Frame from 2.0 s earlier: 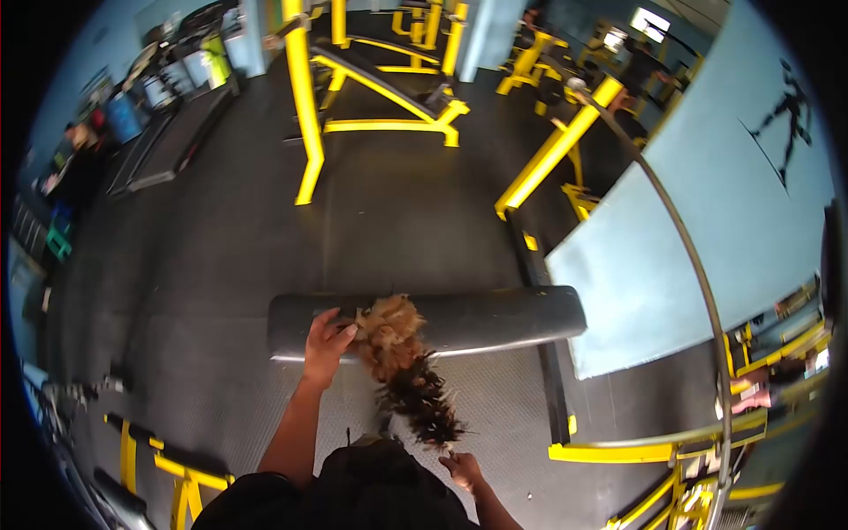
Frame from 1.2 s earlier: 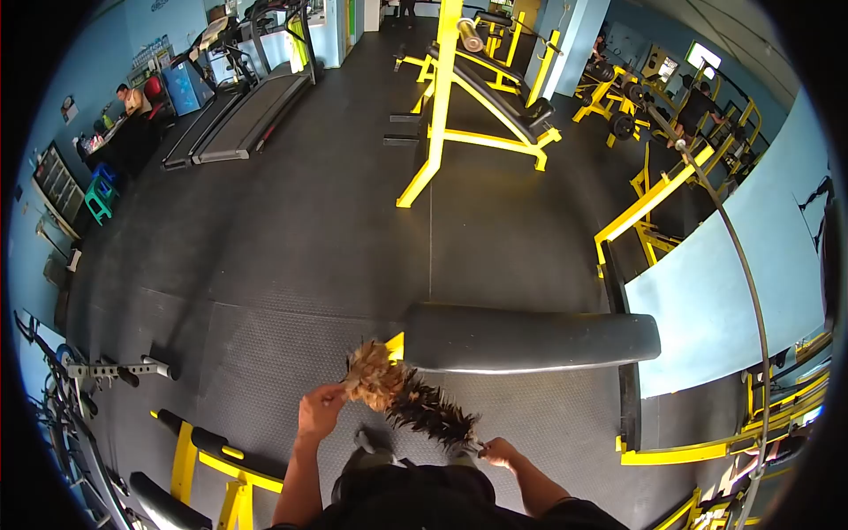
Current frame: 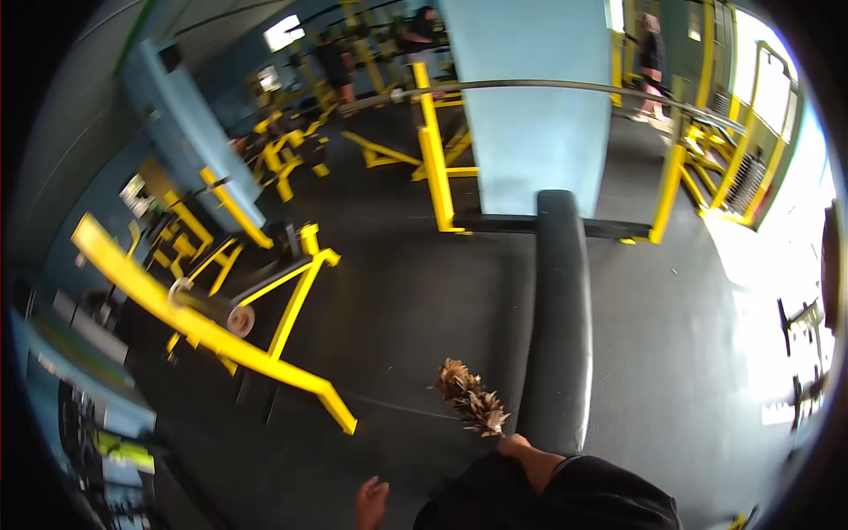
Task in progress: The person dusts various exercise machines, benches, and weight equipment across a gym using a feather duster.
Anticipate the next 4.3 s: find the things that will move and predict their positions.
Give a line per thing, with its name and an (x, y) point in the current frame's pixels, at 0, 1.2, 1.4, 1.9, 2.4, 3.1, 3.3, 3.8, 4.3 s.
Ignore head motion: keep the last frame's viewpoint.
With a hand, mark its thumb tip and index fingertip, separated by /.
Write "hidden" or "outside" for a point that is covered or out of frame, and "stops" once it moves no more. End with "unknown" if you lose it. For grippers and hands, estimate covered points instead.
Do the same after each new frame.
brown feather duster: (473, 401) (437, 97) (449, 96) (425, 103) (449, 67) (419, 87) (424, 87) (354, 130) (425, 151)
left hand: (384, 487)/(375, 480) (422, 264)/(423, 270) (420, 228)/(421, 235) (379, 159)/(379, 163) (362, 109)/(360, 105) (350, 89)/(346, 84) (344, 95)/(339, 90) (332, 107)/(338, 104) (342, 107)/(341, 101)
right hand: (498, 452)/(506, 451) (478, 134)/(479, 133) (481, 133)/(483, 133) (453, 130)/(455, 127) (437, 114)/(437, 118) (399, 125)/(401, 129) (404, 127)/(406, 130) (370, 155)/(370, 154) (428, 172)/(429, 169)

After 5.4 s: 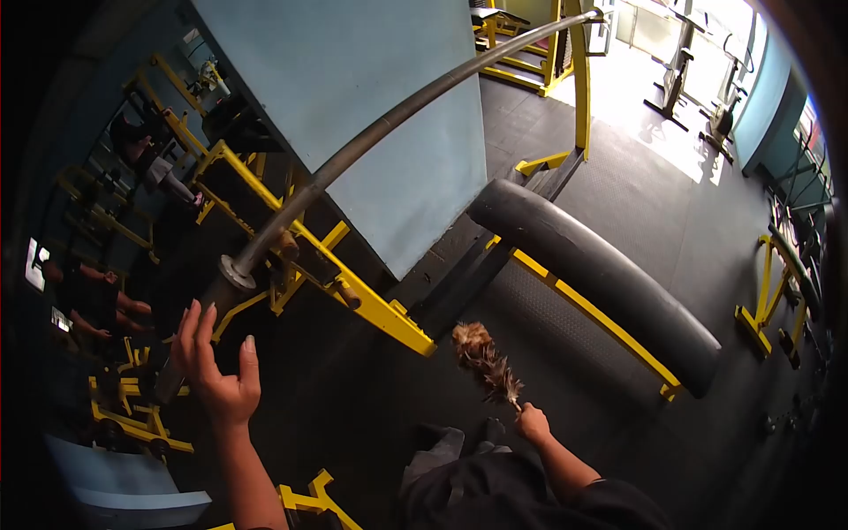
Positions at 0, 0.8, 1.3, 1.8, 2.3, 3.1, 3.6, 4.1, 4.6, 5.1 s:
brown feather duster: (488, 364) (467, 361) (440, 403) (568, 388) (639, 486) outside outside hidden outside hidden
left hand: (245, 346)/(216, 310) (394, 295)/(392, 273) (383, 287)/(380, 263) (374, 291)/(366, 267) (606, 356)/(618, 326) unknown
right hand: (518, 415)/(522, 413) (489, 413)/(490, 415) (467, 429)/(464, 431) (548, 433)/(547, 434) (578, 516)/(571, 515) outside unknown

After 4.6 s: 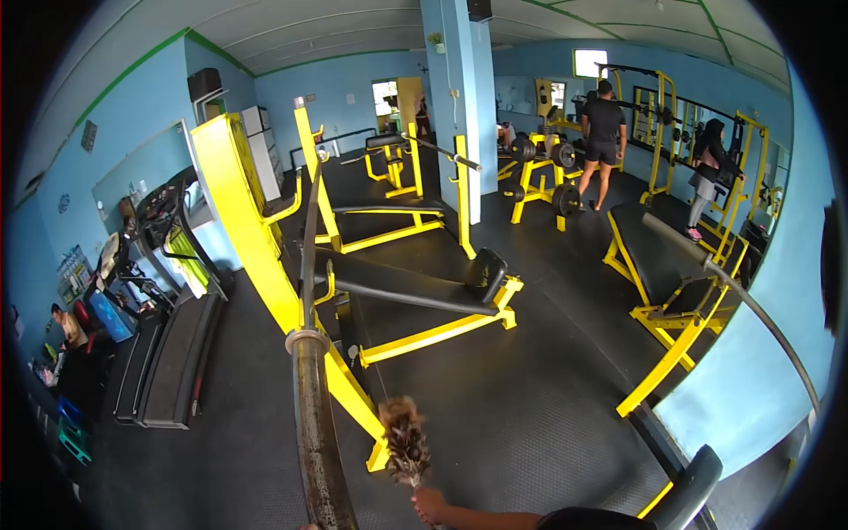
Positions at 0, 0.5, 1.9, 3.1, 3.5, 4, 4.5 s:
brown feather duster: (407, 445) (325, 424) (500, 444) (305, 355) (304, 279) (328, 257) (317, 229)
left hand: outside outside outside (225, 386)/(226, 348) (198, 343)/(201, 318) (215, 309)/(220, 290) (242, 274)/(247, 260)
right hand: (415, 488)/(416, 503) (446, 488)/(437, 480) outside (311, 455)/(318, 451) (280, 358)/(284, 366) (289, 320)/(289, 327) (286, 287)/(290, 295)

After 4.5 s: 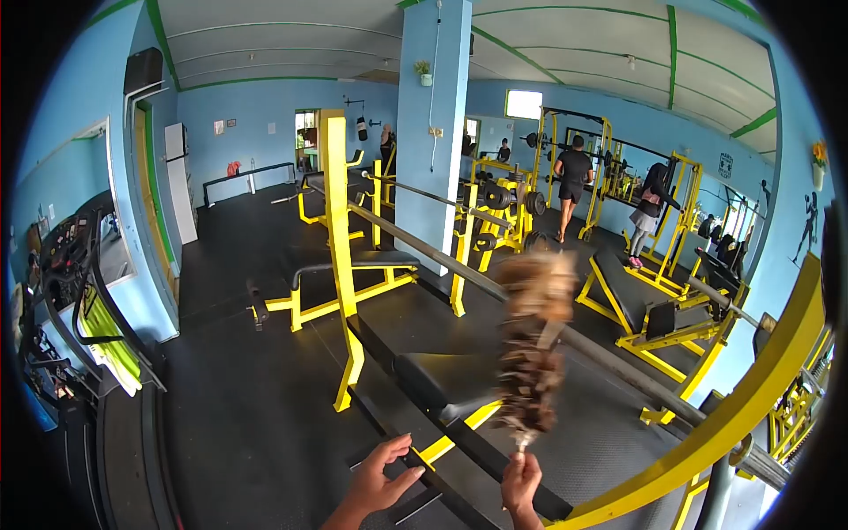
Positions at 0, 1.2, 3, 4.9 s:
brown feather duster: (533, 351) (447, 283) (354, 257) (353, 264)
left hand: (422, 474)/(407, 441) (301, 330)/(300, 318) (311, 235)/(311, 227) (289, 236)/(291, 227)
right hand: (515, 455)/(509, 462) (419, 367)/(414, 374) (327, 298)/(329, 296) (314, 298)/(321, 298)

